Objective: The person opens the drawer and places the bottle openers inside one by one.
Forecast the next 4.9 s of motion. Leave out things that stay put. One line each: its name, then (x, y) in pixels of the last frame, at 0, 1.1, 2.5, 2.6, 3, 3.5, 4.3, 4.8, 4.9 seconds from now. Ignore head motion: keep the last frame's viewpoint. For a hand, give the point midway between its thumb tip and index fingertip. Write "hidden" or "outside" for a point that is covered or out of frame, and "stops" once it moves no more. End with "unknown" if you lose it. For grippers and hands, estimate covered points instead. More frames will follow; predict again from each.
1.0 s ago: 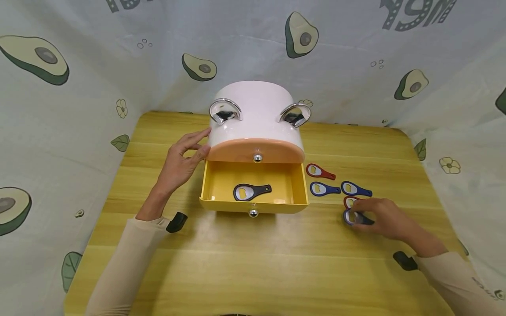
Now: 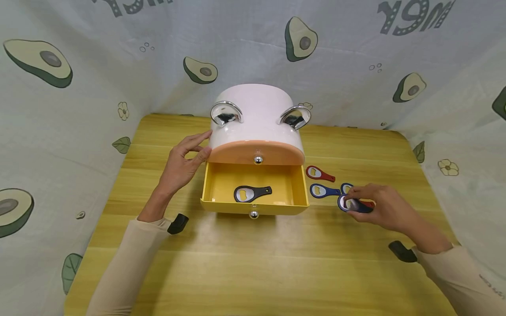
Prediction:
dark blue bottle opener: (353, 205) (330, 190) (280, 187) (281, 187) (269, 193) stops
right hand: (359, 209) (334, 193) (283, 195) (284, 194) (297, 188) (321, 184) (357, 192) (366, 197) (367, 199)

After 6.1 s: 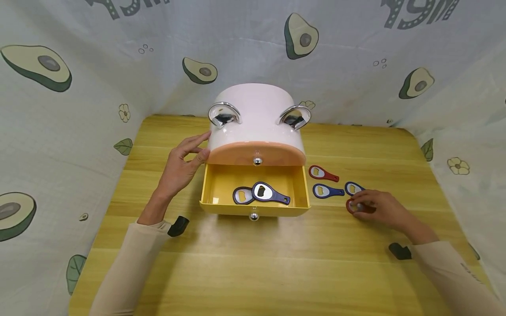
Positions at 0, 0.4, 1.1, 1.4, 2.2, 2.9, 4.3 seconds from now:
red bottle opener: (361, 207) (359, 202) (351, 189) (346, 185) (305, 182) (282, 182) (258, 173)
right hand: (365, 212) (363, 205) (354, 194) (349, 189) (307, 190) (283, 190) (343, 180)

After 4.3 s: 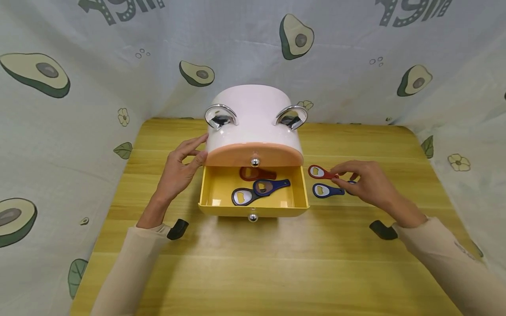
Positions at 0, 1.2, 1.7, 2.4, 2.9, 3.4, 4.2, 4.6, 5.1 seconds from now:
blue bottle opener: (327, 190) (325, 190) (324, 193) (327, 180) (326, 177) (302, 181) (275, 189) (264, 201) (264, 201)
right hand: (342, 180) (331, 195) (329, 198) (332, 187) (331, 183) (304, 191) (281, 197) (284, 196) (279, 225)

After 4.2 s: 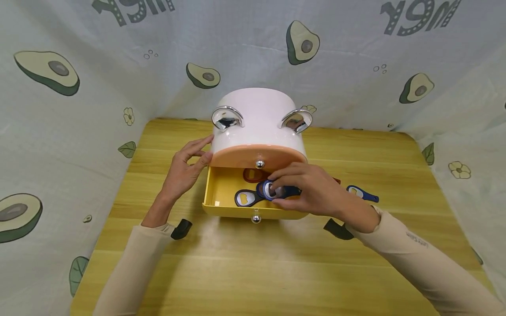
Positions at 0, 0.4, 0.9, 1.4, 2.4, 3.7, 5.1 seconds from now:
blue bottle opener: (281, 190) (270, 203) (270, 203) (270, 203) (270, 203) hidden hidden
yellow drawer: (257, 196) (257, 196) (257, 196) (257, 196) (257, 189) (258, 175) (257, 175)
right hand: (284, 199) (288, 198) (283, 226) (268, 228) (265, 215) (265, 184) (261, 193)

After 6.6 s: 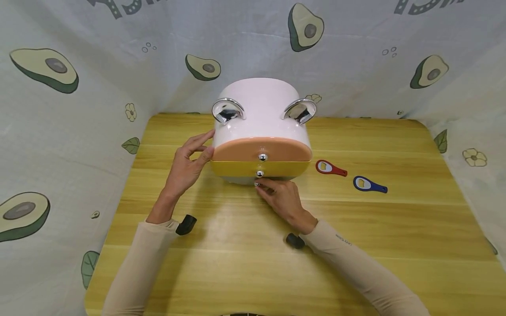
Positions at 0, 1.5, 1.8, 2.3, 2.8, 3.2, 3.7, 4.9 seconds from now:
grey-green drawer: (257, 181) (259, 189) (259, 192) stops
right hand: (264, 186) (266, 204) (265, 211) (265, 218) (265, 220) (271, 221) (308, 214) (382, 186)

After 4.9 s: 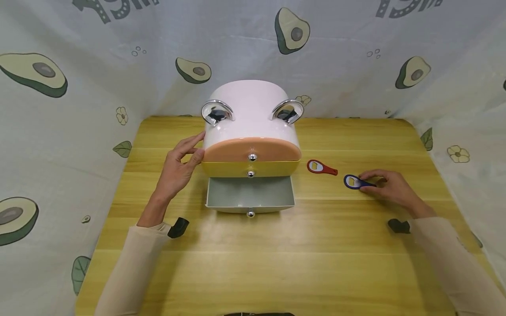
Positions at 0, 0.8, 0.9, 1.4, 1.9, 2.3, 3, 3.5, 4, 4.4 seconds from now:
blue bottle opener: (358, 183) (354, 181) (353, 181) (351, 181) (352, 182) (344, 175) (287, 188) (274, 190) (246, 202) (246, 202)
right hand: (371, 184) (367, 185) (367, 185) (367, 186) (366, 187) (360, 182) (303, 194) (287, 195) (302, 184) (327, 171)

